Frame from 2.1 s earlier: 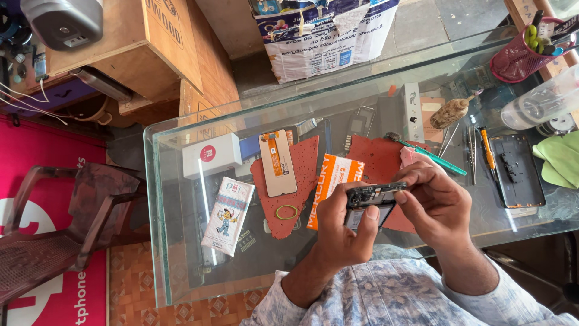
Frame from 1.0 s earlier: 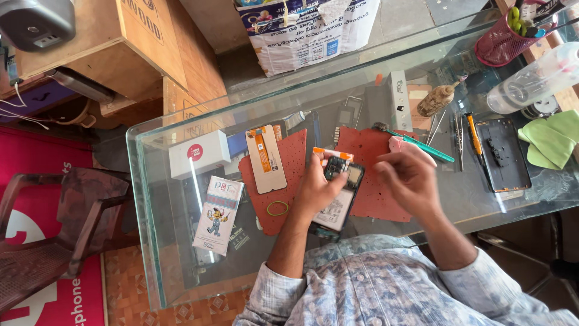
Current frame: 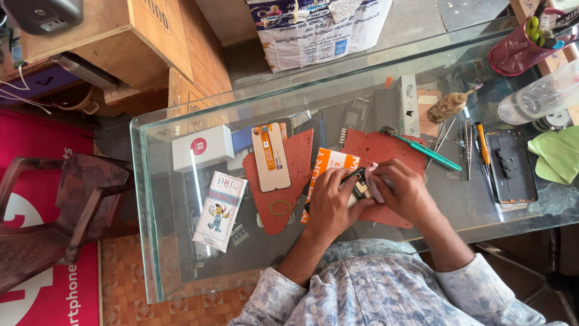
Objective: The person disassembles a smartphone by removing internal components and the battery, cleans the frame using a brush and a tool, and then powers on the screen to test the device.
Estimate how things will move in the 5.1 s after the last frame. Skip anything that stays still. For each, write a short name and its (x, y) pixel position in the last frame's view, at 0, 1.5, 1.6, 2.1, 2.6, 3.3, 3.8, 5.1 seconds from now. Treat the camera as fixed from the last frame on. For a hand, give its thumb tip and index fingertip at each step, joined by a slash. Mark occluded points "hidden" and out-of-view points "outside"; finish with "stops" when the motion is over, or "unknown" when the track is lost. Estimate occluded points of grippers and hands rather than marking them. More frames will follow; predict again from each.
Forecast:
pink cloth: (376, 183) (394, 179) (394, 178) (399, 180) (399, 182) (399, 184) (402, 182) (395, 179)
right hand: (375, 179)/(375, 172) (363, 204)/(359, 178) (361, 207)/(358, 178) (363, 207)/(359, 178) (361, 212)/(358, 178) (362, 205)/(358, 178) (366, 201)/(361, 177) (368, 195)/(365, 179)

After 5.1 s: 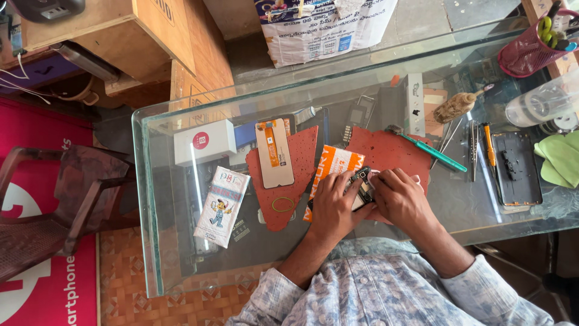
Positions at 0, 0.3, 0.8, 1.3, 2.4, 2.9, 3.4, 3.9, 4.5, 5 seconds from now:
disassembled black smartphone frame: (348, 194) (349, 194) (335, 189) (328, 190) (337, 177) (335, 169) (347, 182) (352, 182) (353, 178) (348, 172)
pink cloth: (403, 179) (425, 173) (465, 177) stops
left hand: (369, 205)/(360, 179) (373, 206)/(359, 181) (342, 185)/(340, 166) (296, 169)/(337, 158) (296, 156)/(354, 140) (288, 154)/(353, 131) (305, 204)/(371, 151) (312, 204)/(368, 161) (326, 201)/(357, 147) (321, 190)/(360, 146)
right hand: (374, 195)/(371, 178) (415, 176)/(418, 171) (397, 186)/(401, 165) (374, 200)/(368, 186) (374, 206)/(366, 200) (374, 221)/(378, 216) (375, 235)/(369, 228) (363, 247)/(357, 239) (356, 238)/(362, 242) (377, 238)/(376, 242)

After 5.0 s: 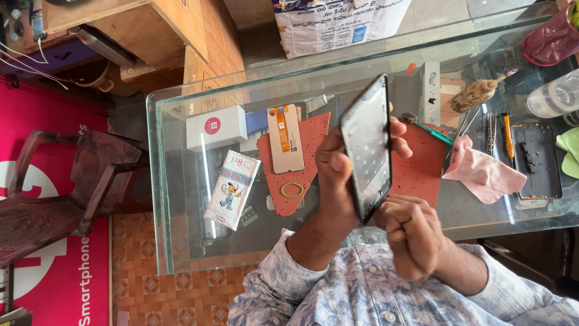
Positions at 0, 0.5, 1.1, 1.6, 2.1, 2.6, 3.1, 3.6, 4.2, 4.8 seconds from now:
disassembled black smartphone frame: (366, 149) (344, 139) (379, 132) (382, 135) (376, 136) (372, 137) (375, 138) (380, 144) stops
slim metal tweezers: (491, 136) (491, 136) (491, 136) (491, 136) (491, 136) (491, 136) (491, 136) (488, 117) (425, 133) (419, 127)
left hand: (338, 165)/(379, 125) (289, 147)/(365, 109) (370, 119)/(382, 104) (371, 115)/(391, 115) (365, 114)/(380, 115) (360, 115)/(378, 115) (369, 118)/(377, 115) (377, 120)/(383, 125) (395, 132)/(378, 107) (385, 129)/(383, 120)
right hand: (392, 221)/(391, 224) (373, 218)/(384, 217) (370, 198)/(375, 191) (376, 187)/(379, 180) (375, 183)/(380, 177) (390, 185)/(390, 178) (408, 169)/(411, 163) (485, 129)/(495, 129) (421, 141)/(420, 119) (421, 136)/(414, 117)

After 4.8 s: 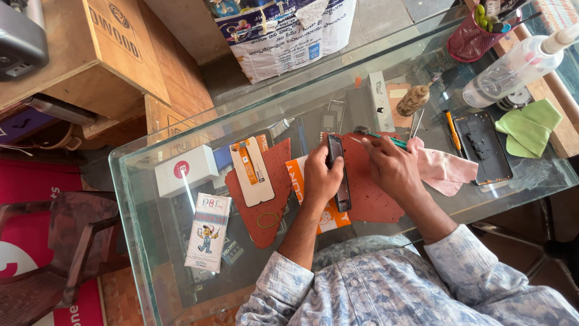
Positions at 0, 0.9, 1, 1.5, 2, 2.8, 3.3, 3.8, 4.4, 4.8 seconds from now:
slim metal tweezers: (371, 148) (358, 147) (358, 147) (364, 153) (372, 200) (387, 167) (395, 174) (369, 157) stops
left hand: (340, 156)/(337, 147) (337, 159)/(336, 152) (338, 159)/(336, 152) (337, 158)/(335, 156) (334, 157)/(332, 160) (335, 161)/(335, 161) (336, 162)/(335, 161) (337, 163)/(338, 155) stops
right hand: (374, 156)/(363, 140) (359, 159)/(350, 142) (358, 159)/(350, 142) (360, 164)/(350, 149) (374, 212)/(365, 203) (369, 166)/(366, 158) (376, 166)/(380, 163) (348, 150)/(347, 145) stops

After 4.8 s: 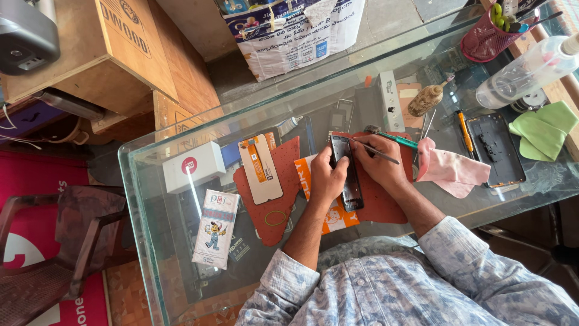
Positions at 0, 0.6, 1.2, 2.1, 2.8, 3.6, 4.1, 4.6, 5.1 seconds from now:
slim metal tweezers: (375, 150) (380, 163) (408, 199) (374, 160) stops
right hand: (355, 146)/(355, 139) (359, 159)/(359, 154) (378, 194)/(378, 191) (353, 150)/(352, 143) stops

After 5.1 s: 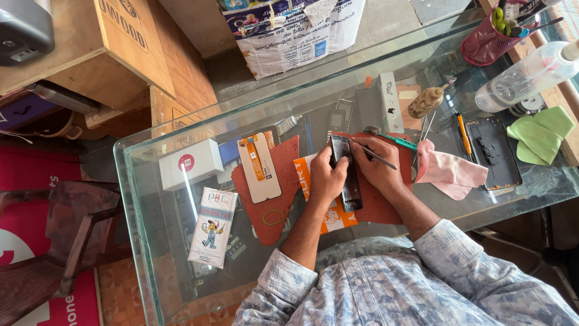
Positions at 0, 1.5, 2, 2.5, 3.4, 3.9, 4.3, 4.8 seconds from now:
disassembled black smartphone frame: (346, 173) (347, 169) (346, 171) (347, 170) (347, 170) (347, 168) (346, 167) (329, 160)
slim metal tweezers: (373, 154) (392, 187) (390, 163) (379, 152) (376, 149) (386, 167) (411, 183) (402, 180)
left hand: (344, 158)/(344, 150) (345, 153)/(343, 152) (345, 154)/(345, 151) (345, 154)/(345, 147) (345, 154)/(346, 145) (345, 151)/(344, 148) (345, 150)/(344, 148) (316, 146)/(304, 129)
right hand: (353, 145)/(353, 139) (369, 183)/(374, 183) (366, 155)/(363, 151) (355, 142)/(354, 135) (355, 141)/(354, 134) (367, 165)/(367, 161) (378, 179)/(377, 178) (378, 167)/(377, 163)

